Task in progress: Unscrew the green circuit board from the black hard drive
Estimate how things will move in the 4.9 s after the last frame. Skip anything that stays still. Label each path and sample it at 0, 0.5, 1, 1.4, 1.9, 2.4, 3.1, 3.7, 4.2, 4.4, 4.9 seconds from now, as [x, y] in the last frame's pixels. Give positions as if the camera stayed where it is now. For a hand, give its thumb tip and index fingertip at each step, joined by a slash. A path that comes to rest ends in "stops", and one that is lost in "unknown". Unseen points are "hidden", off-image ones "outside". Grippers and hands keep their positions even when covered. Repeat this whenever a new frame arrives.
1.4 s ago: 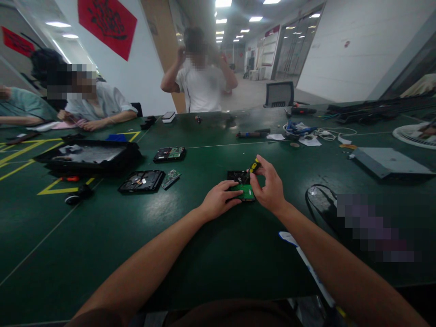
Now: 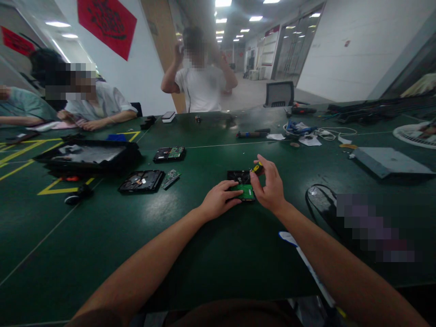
yellow and black screwdriver: [255, 169] [255, 168] [254, 168] [273, 161] [270, 180] [276, 184] hidden hidden hidden hidden [246, 158]
left hand: [240, 201]/[243, 193] [240, 201]/[243, 192] [240, 201]/[243, 192] [240, 201]/[243, 192] [239, 202]/[243, 192] [239, 203]/[242, 186] [233, 200]/[235, 181] [225, 196]/[225, 178] stops
right hand: [253, 175]/[257, 155] [255, 174]/[260, 154] [252, 175]/[259, 156] [266, 166]/[281, 150] [263, 171]/[265, 170] [260, 170]/[261, 172] [250, 167]/[251, 167] [250, 166]/[251, 167] [248, 167]/[248, 169] [248, 168]/[248, 169] [242, 159]/[239, 156]

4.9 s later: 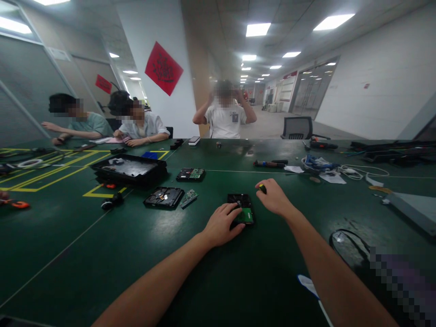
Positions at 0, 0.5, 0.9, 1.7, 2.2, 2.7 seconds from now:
yellow and black screwdriver: [263, 190] [265, 189] [262, 190] [252, 191] stops
right hand: [259, 190]/[256, 187] [256, 189]/[259, 188] [258, 191]/[257, 185] [248, 190]/[248, 183] stops

